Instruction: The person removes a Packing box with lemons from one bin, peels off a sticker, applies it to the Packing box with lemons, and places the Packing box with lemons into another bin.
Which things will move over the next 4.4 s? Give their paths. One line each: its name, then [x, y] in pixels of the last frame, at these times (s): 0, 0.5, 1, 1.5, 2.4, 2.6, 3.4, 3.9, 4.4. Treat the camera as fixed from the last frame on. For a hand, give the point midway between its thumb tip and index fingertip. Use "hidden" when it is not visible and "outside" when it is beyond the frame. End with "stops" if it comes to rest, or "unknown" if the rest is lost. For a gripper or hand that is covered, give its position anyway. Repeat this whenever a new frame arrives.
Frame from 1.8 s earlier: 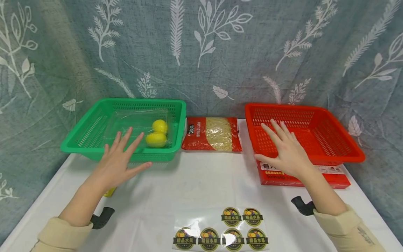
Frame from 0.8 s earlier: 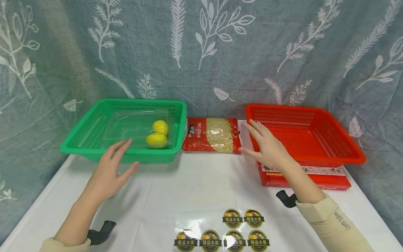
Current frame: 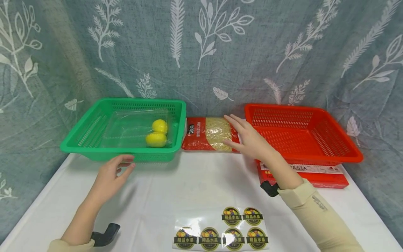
left hand: [130, 160] [124, 157] [126, 155] [123, 153] [122, 147] stops

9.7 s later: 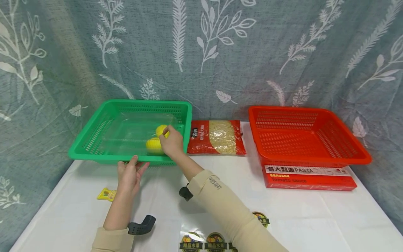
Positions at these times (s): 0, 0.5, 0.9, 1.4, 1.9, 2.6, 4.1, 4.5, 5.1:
clear plastic packing box with two lemons: [139, 133] [136, 131] [136, 127] [143, 126] [149, 124] [159, 128] [196, 134] [203, 138] [214, 146]
right hand: [156, 135] [157, 131] [160, 128] [166, 125] [175, 123] [190, 127] [229, 140] [236, 144] [246, 153]

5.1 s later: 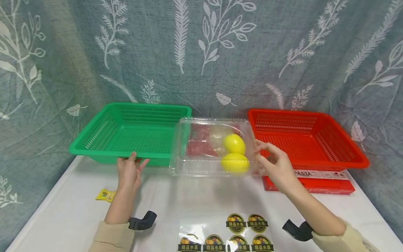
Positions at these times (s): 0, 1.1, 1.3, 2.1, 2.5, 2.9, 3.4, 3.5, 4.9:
clear plastic packing box with two lemons: [215, 147] [220, 165] [220, 167] [221, 170] [222, 171] [222, 172] [221, 174] stops
right hand: [245, 154] [249, 173] [249, 176] [249, 179] [250, 180] [247, 180] stops

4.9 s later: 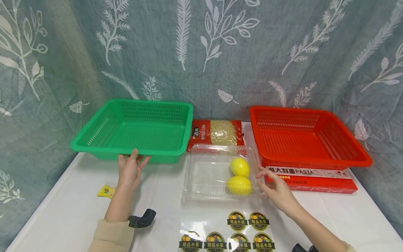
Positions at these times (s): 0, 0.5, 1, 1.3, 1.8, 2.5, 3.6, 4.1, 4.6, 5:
left hand: [129, 145] [130, 149] [136, 156] [149, 165] [163, 183] [185, 206] [201, 212] [209, 214] stops
right hand: [246, 178] [247, 179] [248, 181] [250, 184] [251, 190] [242, 204] [227, 214] stops

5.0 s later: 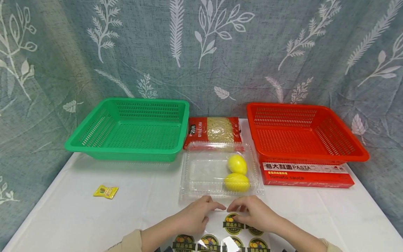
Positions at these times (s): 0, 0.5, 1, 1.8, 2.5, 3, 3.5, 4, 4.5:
round black and gold fruit sticker: [233, 224] [232, 225] [233, 225] [232, 224] [236, 213] [237, 212] [234, 209] [231, 209] [230, 209]
left hand: [207, 212] [208, 213] [209, 213] [206, 210] [206, 211] [207, 212] [211, 205] stops
right hand: [222, 213] [223, 215] [224, 215] [224, 213] [232, 207] [231, 204] [229, 201] [225, 200] [223, 199]

